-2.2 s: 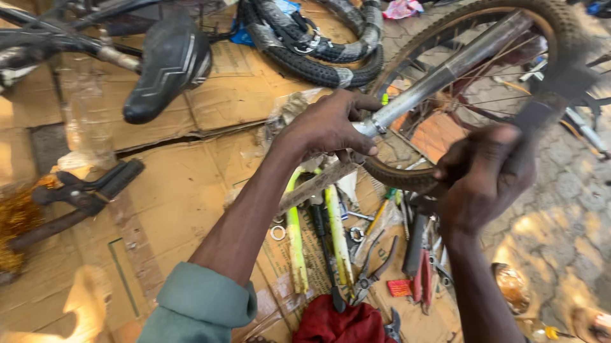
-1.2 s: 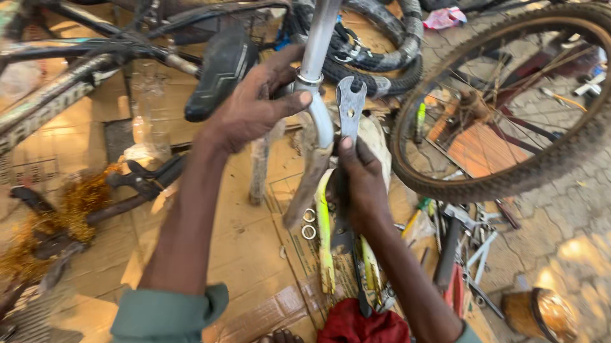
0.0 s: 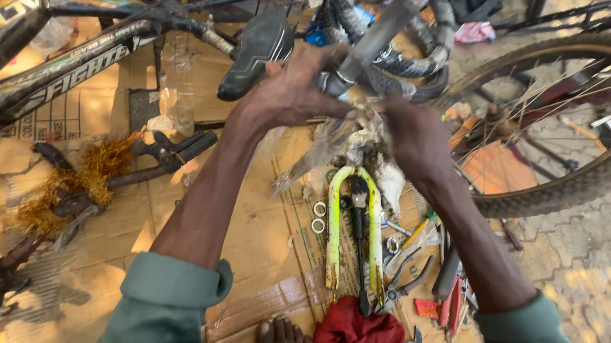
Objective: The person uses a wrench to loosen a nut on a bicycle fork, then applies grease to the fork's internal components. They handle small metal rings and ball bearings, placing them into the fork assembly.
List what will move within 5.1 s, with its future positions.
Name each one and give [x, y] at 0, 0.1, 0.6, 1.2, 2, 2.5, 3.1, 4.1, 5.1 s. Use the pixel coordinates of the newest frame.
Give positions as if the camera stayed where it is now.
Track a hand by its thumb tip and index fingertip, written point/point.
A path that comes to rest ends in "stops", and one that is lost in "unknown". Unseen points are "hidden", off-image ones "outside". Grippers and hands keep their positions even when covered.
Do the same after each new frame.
silver bicycle fork: [332, 91] [332, 87] [323, 93] [237, 74] [268, 70] [274, 69] [296, 66] [288, 65] [346, 33]
flat steel wrench: [386, 99] [384, 93] [450, 79] [318, 164] [327, 75] [328, 75] [403, 18] [442, 5] [401, 132]
left hand: [356, 123]/[348, 51] [357, 121]/[353, 51] [351, 122]/[351, 59] [283, 60]/[249, 5] [283, 88]/[291, 32] [298, 81]/[290, 33] [328, 67]/[302, 42] [316, 67]/[295, 43] [388, 33]/[367, 12]
right hand: [397, 100]/[397, 106] [386, 94]/[395, 107] [419, 105]/[413, 117] [328, 146]/[310, 164] [339, 71]/[350, 84] [337, 71]/[351, 90] [364, 50]/[366, 66] [404, 29]/[385, 60] [399, 110]/[384, 114]

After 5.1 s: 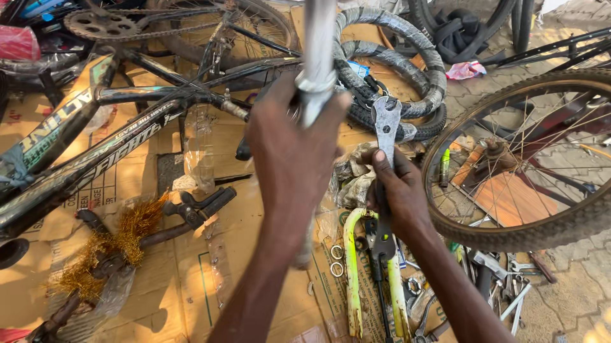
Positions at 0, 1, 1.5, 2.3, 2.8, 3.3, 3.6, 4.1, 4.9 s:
silver bicycle fork: [313, 103] [342, 151] [356, 153] [362, 148] [358, 146] [354, 147] [343, 154] [350, 154] [363, 145]
flat steel wrench: [385, 171] [397, 167] [481, 136] [411, 150] [431, 105] [453, 119] [432, 130] [430, 143] [466, 125]
left hand: [346, 101]/[329, 85] [363, 167]/[358, 127] [368, 166]/[374, 131] [372, 162]/[373, 125] [368, 161]/[369, 124] [363, 157]/[350, 114] [365, 154]/[343, 137] [365, 158]/[334, 135] [379, 153]/[358, 125]
right hand: [379, 153]/[368, 157] [393, 173]/[390, 175] [464, 127]/[441, 146] [414, 145]/[417, 154] [433, 122]/[430, 132] [446, 116]/[435, 134] [429, 129]/[423, 135] [412, 143]/[409, 157] [463, 126]/[448, 145]

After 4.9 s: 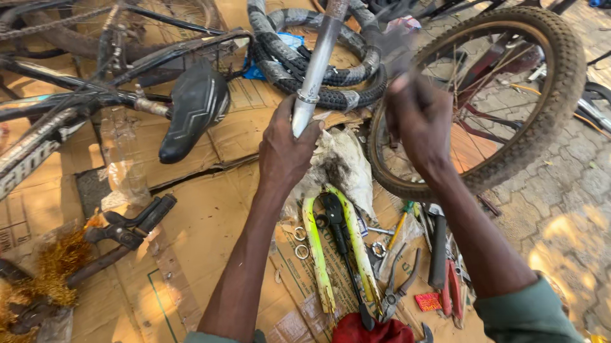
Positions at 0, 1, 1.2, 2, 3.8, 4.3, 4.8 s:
silver bicycle fork: [302, 116] [252, 121] [217, 117] [128, 132] hidden [146, 143] [156, 147]
flat steel wrench: [399, 81] [348, 195] [346, 239] [324, 241] stops
round brown grease tin: [472, 323] [472, 323] [472, 323] [472, 323] [338, 222] [255, 181] [239, 180]
left hand: [319, 123]/[293, 94] [276, 123]/[262, 99] [225, 131]/[231, 110] [98, 51]/[88, 68] unknown
right hand: [395, 83]/[385, 105] [348, 201]/[353, 201] [344, 203]/[345, 198] [236, 261]/[256, 211] [338, 259]/[365, 224] [271, 217]/[298, 155] [280, 212]/[306, 161]

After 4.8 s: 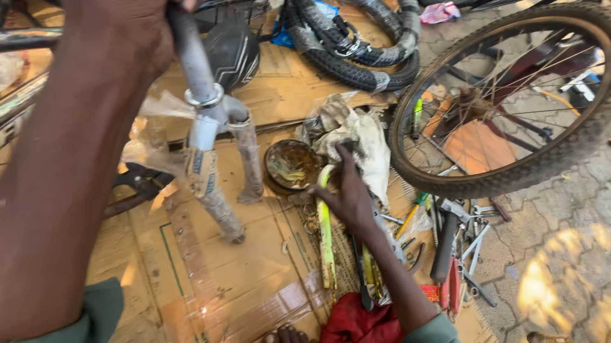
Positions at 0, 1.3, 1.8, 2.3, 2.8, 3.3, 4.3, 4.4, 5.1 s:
silver bicycle fork: [210, 114] [216, 130] [222, 131] [207, 134] [207, 143] [252, 132] stops
right hand: [307, 194]/[339, 147] [306, 187]/[291, 178] [311, 194]/[305, 155] [309, 176]/[283, 157] [307, 188]/[291, 150] [298, 167]/[299, 112] [291, 150]/[288, 102] [292, 146]/[293, 91] [251, 184]/[275, 108]

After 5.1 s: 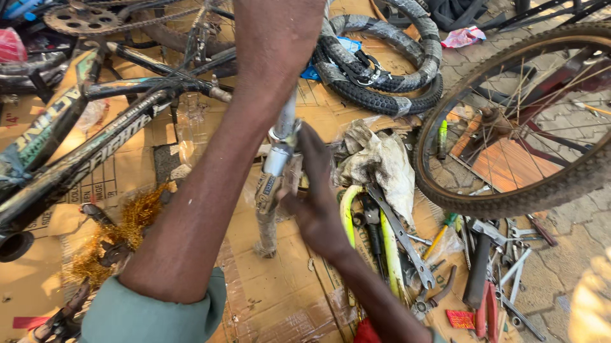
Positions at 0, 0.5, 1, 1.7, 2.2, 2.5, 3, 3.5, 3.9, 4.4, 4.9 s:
silver bicycle fork: [279, 151] [285, 156] [240, 144] [245, 147] [262, 148] [271, 138] [271, 137] [268, 135] [255, 144] [256, 141] [236, 150]
left hand: outside/[307, 4] outside/[272, 20] [188, 1]/[158, 40] [217, 12]/[187, 43] outside/[264, 27] outside outside/[292, 13] outside/[305, 16] outside/[318, 42] outside/[311, 23] outside/[244, 43]
right hand: [278, 192]/[297, 128] [354, 172]/[358, 130] [324, 191]/[321, 155] [326, 196]/[322, 184] [388, 158]/[374, 142] [332, 164]/[297, 116] [324, 144]/[307, 109] [302, 186]/[281, 128] [324, 159]/[290, 115] [306, 142]/[274, 115] [337, 169]/[292, 119]

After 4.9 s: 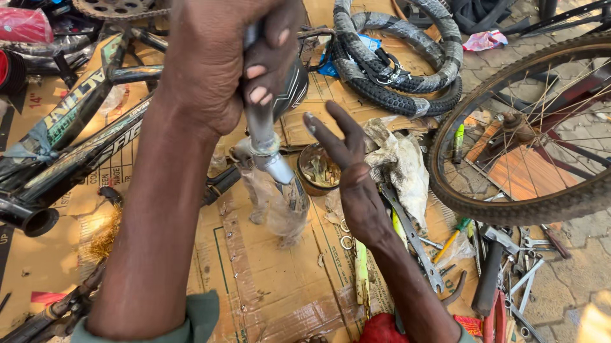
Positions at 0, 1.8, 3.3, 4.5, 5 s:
silver bicycle fork: [267, 157] [246, 135] [95, 265] stops
round brown grease tin: [320, 169] [320, 169] [320, 169] [246, 181] [252, 171]
left hand: outside/[274, 41] [230, 7]/[227, 34] [211, 218]/[207, 203] [220, 157]/[237, 162] [211, 166]/[242, 164]
right hand: [363, 176]/[312, 120] [330, 191]/[340, 173] [319, 196]/[340, 139] [327, 229]/[307, 208] [352, 234]/[366, 206]

